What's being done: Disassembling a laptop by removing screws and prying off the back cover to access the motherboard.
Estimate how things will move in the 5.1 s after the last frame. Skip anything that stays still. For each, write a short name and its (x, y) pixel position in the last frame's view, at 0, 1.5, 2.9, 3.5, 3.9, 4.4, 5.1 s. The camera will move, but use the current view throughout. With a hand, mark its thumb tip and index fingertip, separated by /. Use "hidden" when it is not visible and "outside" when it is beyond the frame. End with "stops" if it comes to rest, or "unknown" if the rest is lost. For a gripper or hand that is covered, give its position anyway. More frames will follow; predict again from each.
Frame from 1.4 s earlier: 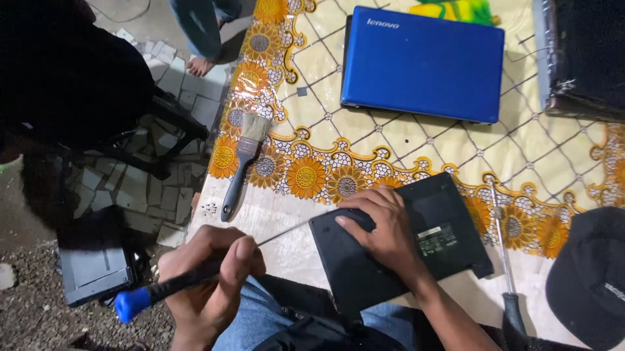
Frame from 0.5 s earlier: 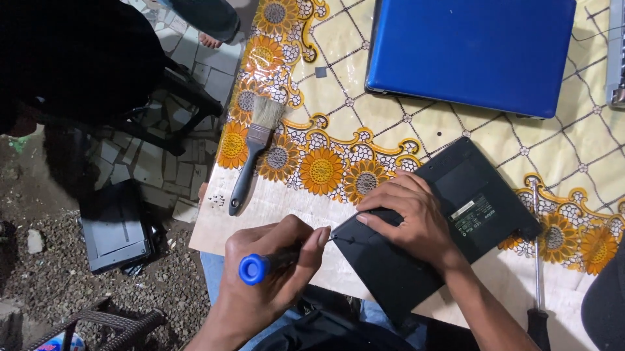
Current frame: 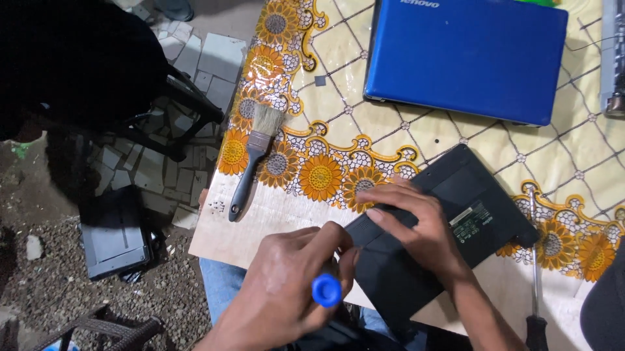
black Axioo netbook: (436, 234) (424, 259) (424, 249) (423, 254) (413, 259) (408, 271) (408, 294)
blue-capped black screwdriver: (329, 278) (340, 273) (355, 276) (341, 268) (349, 271) (351, 280) (355, 283)
left hand: (348, 260)/(340, 262) (341, 275)/(359, 246) (349, 280)/(364, 261) (339, 277)/(358, 251) (345, 278)/(355, 256) (340, 291)/(349, 266) (345, 300)/(366, 273)
right hand: (374, 216)/(362, 198) (346, 292)/(337, 258) (327, 301)/(330, 262) (332, 287)/(325, 259) (329, 296)/(335, 249) (323, 295)/(342, 267) (320, 293)/(347, 276)

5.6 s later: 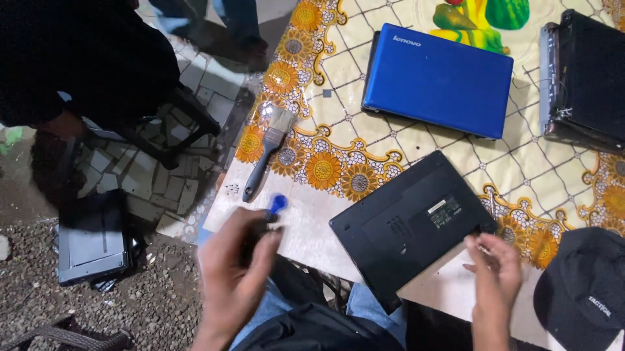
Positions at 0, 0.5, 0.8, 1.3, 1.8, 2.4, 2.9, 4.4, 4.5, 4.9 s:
blue-capped black screwdriver: (269, 216) (299, 242) (296, 258) (381, 279) (388, 237) (398, 236) (391, 241) (337, 269) (337, 269) (330, 268)
long screwdriver with dark grey handle: (500, 268) (500, 268) (492, 263) (453, 288) (416, 293) (404, 297) (403, 300) (505, 262) stops
left hand: (278, 236)/(276, 221) (314, 252)/(299, 230) (311, 267)/(304, 256) (392, 289)/(394, 289) (409, 247)/(410, 241) (407, 250)/(405, 239) (396, 255)/(390, 251) (351, 279)/(348, 289) (352, 279)/(350, 291) (347, 274)/(357, 283)
right hand: (471, 246)/(485, 238) (415, 291)/(412, 271) (486, 263)/(494, 262) (454, 286)/(447, 279) (420, 280)/(407, 273) (408, 283)/(398, 275) (408, 284)/(396, 282) (360, 278)/(358, 276) (362, 279)/(355, 273) (371, 271)/(362, 266)

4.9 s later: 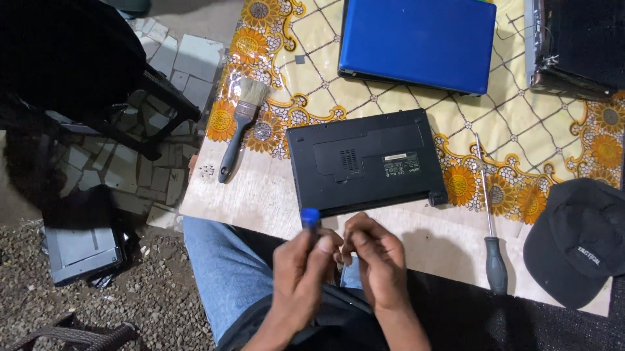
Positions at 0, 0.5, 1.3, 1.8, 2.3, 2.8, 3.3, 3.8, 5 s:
black Axioo netbook: (366, 164) (366, 164) (366, 164) (366, 164) (366, 164) (370, 177) (383, 231) (377, 202) (374, 201)
blue-capped black screwdriver: (311, 237) (256, 277) (264, 275) (285, 277) (246, 264) (157, 247) (219, 244) (268, 208) (295, 195)
left hand: (328, 241)/(340, 249) (239, 277)/(254, 267) (260, 275)/(278, 273) (286, 280)/(296, 270) (245, 269)/(255, 254) (119, 263)/(146, 242) (218, 239)/(232, 236) (290, 198)/(288, 201) (314, 187)/(312, 193)
right hand: (355, 238)/(346, 234) (379, 238)/(369, 239) (375, 239)/(367, 245) (393, 224)/(379, 224) (364, 217)/(364, 202) (270, 200)/(283, 186) (409, 229)/(428, 210) (383, 188)/(405, 168) (378, 183)/(401, 165)

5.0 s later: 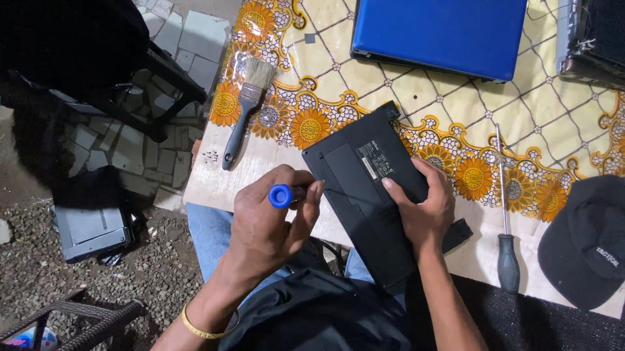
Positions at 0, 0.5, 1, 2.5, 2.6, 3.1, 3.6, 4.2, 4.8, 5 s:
blue-capped black screwdriver: (295, 194) (310, 202) (336, 193) (326, 203) (327, 202) (163, 209) (226, 228) (287, 237) (344, 335) (340, 315)
long screwdriver with dark grey handle: (504, 214) (504, 214) (504, 214) (504, 214) (504, 214) (504, 203) (457, 235) (378, 273) (391, 349) (394, 325)
left hand: (316, 186)/(314, 192) (331, 192)/(328, 193) (336, 202)/(345, 176) (321, 216)/(339, 193) (331, 214)/(342, 187) (180, 209)/(190, 198) (242, 233)/(251, 222) (303, 247)/(309, 244) outside/(378, 345) (367, 336)/(384, 318)
right hand: (387, 179)/(412, 161) (387, 180)/(414, 160) (333, 206)/(334, 188) (319, 230)/(316, 221) (322, 231)/(318, 222) (495, 207)/(523, 196) (457, 246)/(454, 232) (393, 304)/(380, 307) (389, 327)/(384, 331) (364, 324)/(345, 308)

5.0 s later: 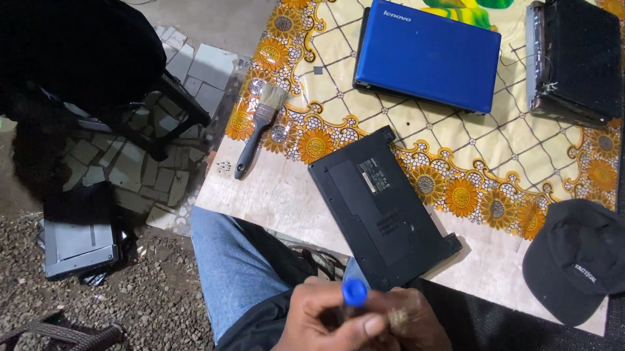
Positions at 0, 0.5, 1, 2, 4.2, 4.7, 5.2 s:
black Axioo netbook: (380, 212) (380, 212) (380, 212) (369, 212) outside outside (562, 222)
blue-capped black screwdriver: (352, 307) (321, 247) (232, 225) (307, 242) hidden hidden (162, 257)
long screwdriver with dark grey handle: (397, 322) (366, 284) (485, 240) (511, 200) stops
left hand: (378, 325)/(391, 310) (355, 252)/(353, 246) (255, 227)/(256, 215) (312, 251)/(323, 244) unknown
right hand: (366, 328)/(348, 312) (380, 311)/(366, 317) (487, 249)/(479, 241) (427, 254)/(452, 237) outside outside (543, 271)/(542, 238)

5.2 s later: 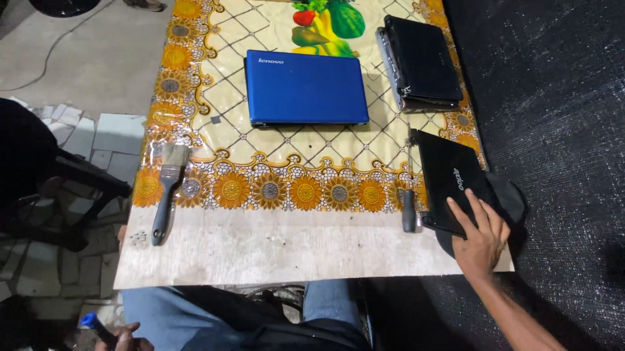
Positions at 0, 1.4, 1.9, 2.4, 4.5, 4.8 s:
blue-capped black screwdriver: (105, 336) (267, 309) (261, 309) (209, 254) (206, 204) (206, 204)
blue Lenovo netbook: (307, 89) (307, 89) (307, 89) (307, 89) (320, 85) (311, 120)
left hand: (125, 330)/(137, 325) (261, 321)/(259, 311) (261, 319)/(261, 312) (206, 281)/(202, 257) (259, 318)/(254, 304) (269, 295)/(269, 294)

